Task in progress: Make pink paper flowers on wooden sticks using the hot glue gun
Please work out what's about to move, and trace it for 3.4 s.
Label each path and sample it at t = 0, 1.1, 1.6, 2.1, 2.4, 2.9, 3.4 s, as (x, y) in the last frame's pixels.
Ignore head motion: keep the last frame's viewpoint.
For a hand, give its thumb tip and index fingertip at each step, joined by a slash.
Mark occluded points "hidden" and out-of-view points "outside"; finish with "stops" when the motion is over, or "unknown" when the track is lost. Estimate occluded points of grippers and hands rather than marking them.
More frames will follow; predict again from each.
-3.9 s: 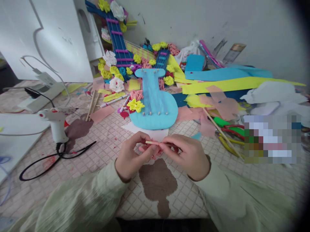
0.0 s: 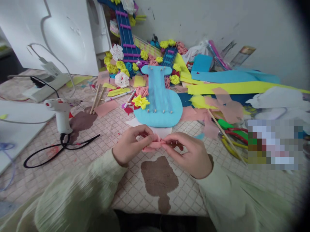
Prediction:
short wooden stick: (170, 143) (164, 143) (162, 133) (167, 112) (171, 115) (168, 125) (168, 126)
pink crepe paper strip: (154, 145) (156, 145) (160, 140) (159, 123) (161, 122) (158, 129) (158, 130)
left hand: (156, 136)/(155, 141) (161, 147)/(162, 136) (164, 146)/(160, 144) (159, 123)/(156, 121) (160, 121)/(158, 118) (160, 130)/(158, 129) (158, 129)/(156, 132)
right hand: (166, 144)/(164, 143) (165, 144)/(163, 143) (167, 134)/(164, 136) (162, 121)/(160, 119) (166, 118)/(166, 122) (163, 126)/(162, 128) (163, 127)/(163, 128)

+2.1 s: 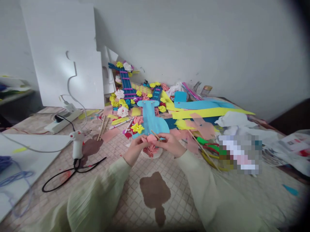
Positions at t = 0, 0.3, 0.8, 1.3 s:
short wooden stick: (156, 136) (159, 137) (159, 145) (159, 145)
left hand: (151, 144)/(150, 143) (153, 143)/(151, 141) (153, 149)/(152, 149) (152, 149)/(151, 151)
right hand: (153, 142)/(152, 141) (156, 140)/(157, 143) (155, 146)/(155, 147) (155, 146)/(155, 148)

